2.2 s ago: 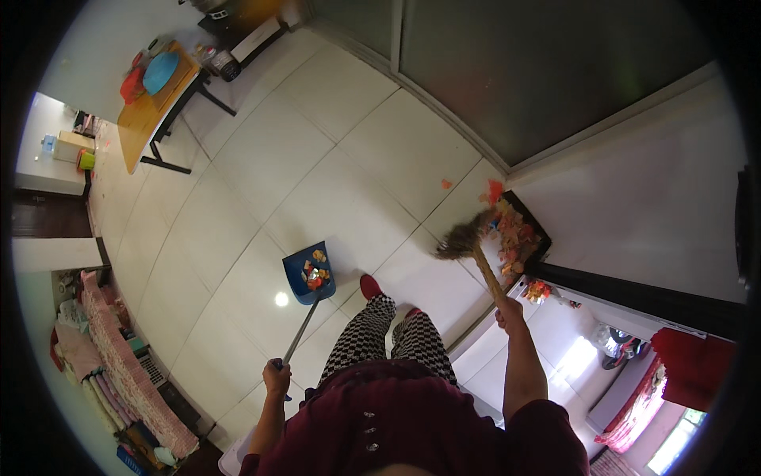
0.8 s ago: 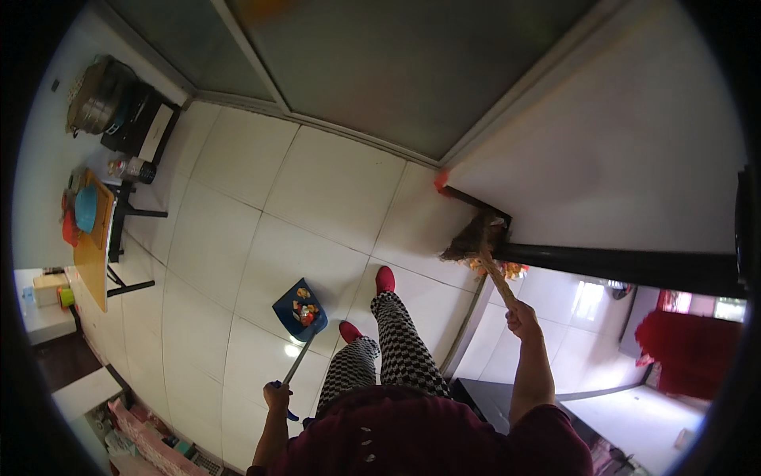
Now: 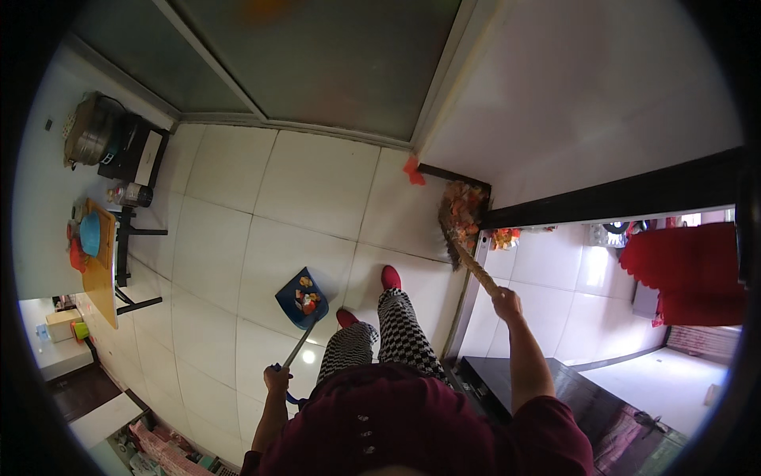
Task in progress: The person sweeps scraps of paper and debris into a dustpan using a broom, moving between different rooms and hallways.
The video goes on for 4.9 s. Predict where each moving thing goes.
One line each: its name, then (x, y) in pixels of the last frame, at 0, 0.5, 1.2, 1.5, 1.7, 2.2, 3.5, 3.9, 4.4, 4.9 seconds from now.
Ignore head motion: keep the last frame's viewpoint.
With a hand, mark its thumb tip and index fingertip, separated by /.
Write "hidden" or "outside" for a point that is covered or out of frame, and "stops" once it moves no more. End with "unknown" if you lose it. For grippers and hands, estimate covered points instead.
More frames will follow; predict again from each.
straw broom: (464, 253) (398, 204) (448, 249) (443, 256) (421, 259) (256, 299) (122, 406) (114, 380) (79, 368) (89, 369)
blue long-handled dustpan: (303, 301) (298, 294) (287, 305) (280, 326) (281, 344) (242, 402) (138, 398) (118, 372) (80, 358) (92, 363)
pile of paper scraps and peels: (465, 211) (450, 203) (448, 204) (450, 222) (450, 222) hidden hidden hidden hidden hidden
left hand: (287, 369)/(286, 373) (287, 368)/(286, 370) (294, 365)/(292, 368) (301, 370)/(300, 371) (306, 386)/(305, 387) (284, 421)/(285, 418) (133, 399)/(137, 396) (117, 384)/(120, 381) (83, 377)/(86, 371) (91, 373)/(95, 370)
right hand: (496, 296)/(495, 294) (449, 246)/(449, 246) (499, 278)/(499, 283) (490, 268)/(493, 266) (472, 258)/(476, 254) (303, 287)/(299, 276) (122, 410)/(119, 406) (71, 340)/(71, 333) unknown

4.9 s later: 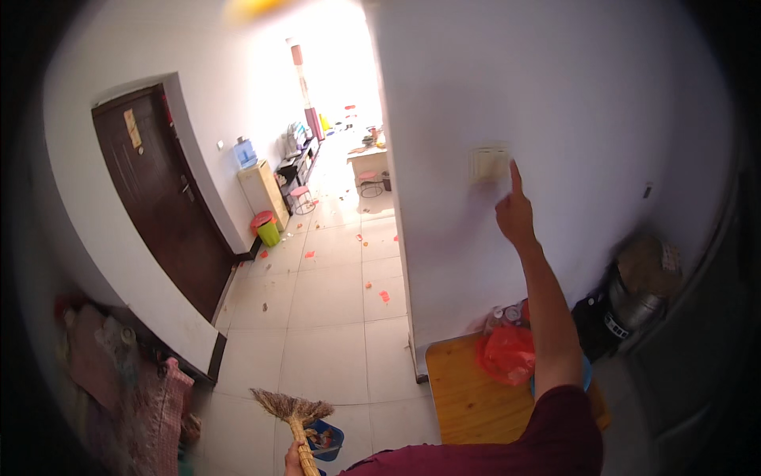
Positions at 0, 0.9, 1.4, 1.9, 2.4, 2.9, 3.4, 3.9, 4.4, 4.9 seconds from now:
blue long-handled dustpan: (322, 440) (325, 437) (320, 435) (321, 432) (322, 431) (320, 435) (320, 432) (316, 433) (301, 431) (294, 430)
left hand: (298, 440)/(308, 442) (300, 443)/(306, 448) (296, 442)/(301, 446) (295, 442)/(300, 446) (296, 438)/(301, 443) (297, 441)/(303, 445) (296, 440)/(302, 445) (292, 441)/(299, 445) (305, 431)/(308, 433) (317, 426)/(316, 430)
right hand: (508, 209)/(511, 172) (288, 458)/(222, 447) (253, 473)/(206, 468) (216, 466)/outside (229, 473)/(178, 472) (231, 467)/(184, 467) (225, 474)/(179, 470) outside (298, 434)/(303, 415) (309, 449)/(320, 444)

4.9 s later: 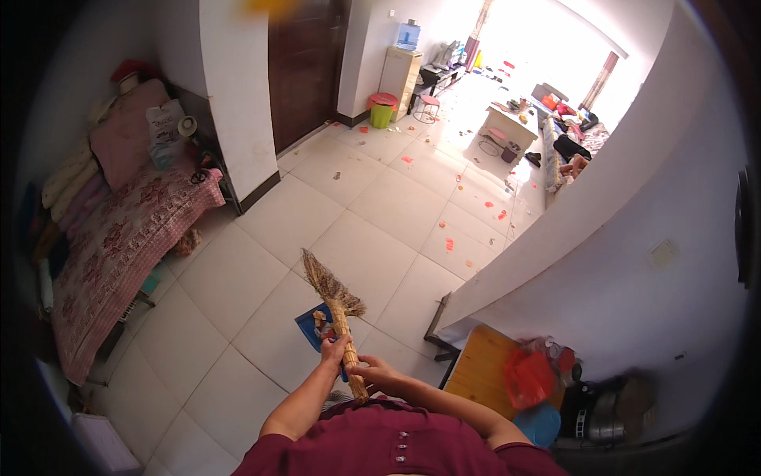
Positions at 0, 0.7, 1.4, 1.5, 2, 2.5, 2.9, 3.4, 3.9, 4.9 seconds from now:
straw broom: (338, 312) (334, 297) (403, 323) (404, 315) (351, 250) (342, 233) (339, 196) (298, 198) (357, 145) (319, 130)
blue long-handled dustpan: (321, 327) (319, 319) (268, 300) (265, 291) (255, 264) (255, 248) (250, 226) (255, 189) (276, 174) (283, 155)
dark patterned wrapper: (337, 175) (337, 175) (337, 175) (337, 175) (337, 175) (337, 175) (337, 175) (337, 175) (337, 175) (354, 144)
left hand: (350, 337)/(342, 339) (326, 339)/(319, 339) (265, 328)/(263, 328) (261, 324)/(259, 323) (243, 306)/(237, 307) (247, 289)/(245, 292) (244, 257)/(243, 263) (244, 216)/(240, 219) (263, 196)/(259, 195) (274, 168)/(271, 168)
right hand: (348, 367)/(350, 361) (357, 337)/(353, 339) (410, 356)/(412, 359) (411, 345)/(413, 348) (374, 291)/(376, 293) (371, 245)/(370, 245) (345, 218)/(349, 217) (319, 206)/(319, 207) (362, 159)/(368, 160) (335, 136)/(334, 139)

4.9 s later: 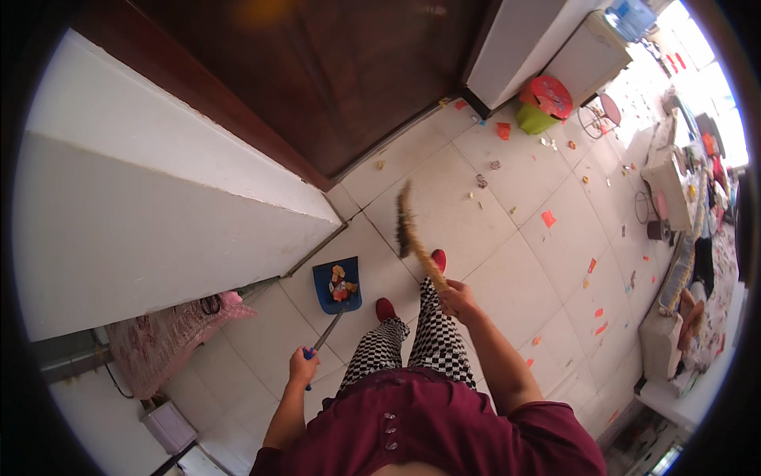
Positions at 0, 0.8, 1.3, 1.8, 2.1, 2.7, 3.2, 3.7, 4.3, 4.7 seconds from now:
straw broom: (415, 243) (408, 194) (454, 174) (482, 209) (525, 226) (525, 205) (475, 106) (480, 103) stops
blue long-handled dustpan: (338, 287) (342, 272) (357, 260) (406, 217) (418, 185) (410, 181) (428, 156) (426, 145) stops
dark patterned wrapper: (482, 181) (517, 185) stops
left hand: (315, 357)/(311, 353) (324, 359)/(321, 355) (340, 355)/(333, 350) (358, 306)/(352, 300) (369, 268)/(365, 262) (386, 219)/(380, 216) (396, 199)/(389, 198) stops
right hand: (440, 294)/(439, 281) (450, 229)/(446, 226) (493, 213)/(490, 212) (520, 259)/(515, 255) (536, 277)/(535, 273) (527, 243)/(528, 242) (501, 140)/(497, 138) (511, 141)/(506, 142) (511, 135)/(508, 135) (503, 130)/(499, 130)

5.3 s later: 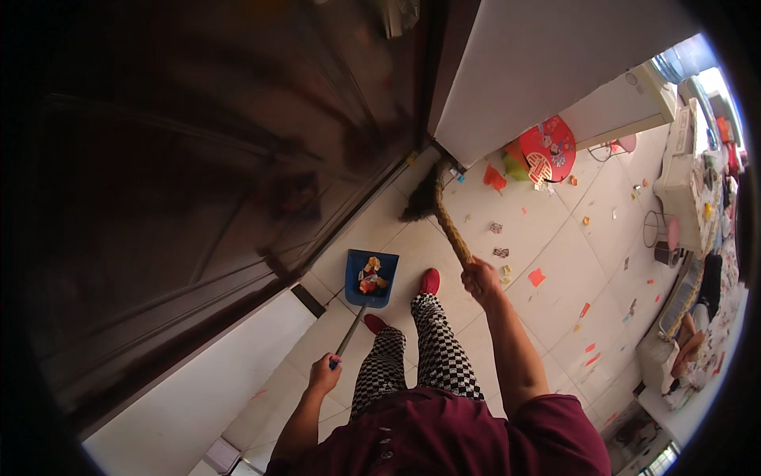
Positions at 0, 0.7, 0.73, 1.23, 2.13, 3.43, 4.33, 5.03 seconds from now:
straw broom: (441, 214) (446, 239) (444, 238) (506, 282) (476, 346) (446, 277) (448, 239) (439, 235)
blue long-handled dustpan: (371, 280) (368, 280) (368, 279) (368, 281) (369, 281) (359, 274) (399, 244) (404, 237)
small blue and white wrapper: (458, 176) (506, 217) (511, 221) (523, 242) stops
left hand: (340, 365)/(338, 360) (336, 363)/(335, 358) (335, 363)/(334, 358) (334, 353)/(334, 351) (344, 346)/(339, 343) (313, 345)/(305, 333) (363, 311)/(358, 302) (379, 248)/(379, 224)
right hand: (469, 265)/(465, 259) (467, 294)/(464, 287) (467, 292)/(464, 285) (483, 339)/(491, 330) (475, 384)/(476, 382) (473, 338)/(482, 317) (470, 302)/(466, 294) (458, 307)/(453, 293)

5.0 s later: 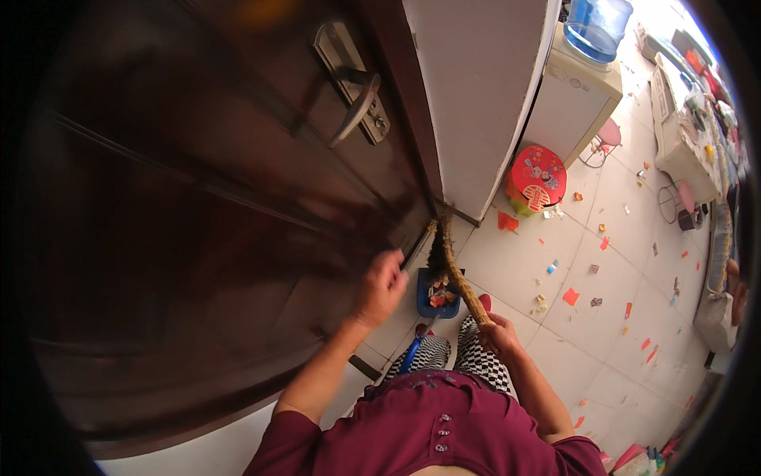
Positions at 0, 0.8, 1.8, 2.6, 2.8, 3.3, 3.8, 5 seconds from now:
straw broom: (453, 271) (435, 265) (433, 261) (431, 261) (428, 263) (443, 258) (447, 259) (475, 278)
dark brown door with metal handle: (226, 226) (239, 219) (270, 210) (256, 207) (259, 211) (249, 224) (247, 214) (252, 215)
small yellow wrapper: (432, 225) hidden hidden hidden hidden (469, 234) stops
left hand: (401, 281)/(398, 265) (364, 100)/(352, 99) (357, 94)/(350, 109) (373, 97)/(371, 113) (366, 95)/(367, 107) (327, 80)/(324, 97) (336, 83)/(329, 97) (383, 97)/(371, 107)
right hand: (482, 324)/(477, 316) (465, 312)/(460, 305) (451, 299)/(447, 296) (453, 305)/(450, 300) (453, 306)/(450, 299) (465, 312)/(461, 306) (475, 317)/(471, 308) (492, 337)/(494, 328)

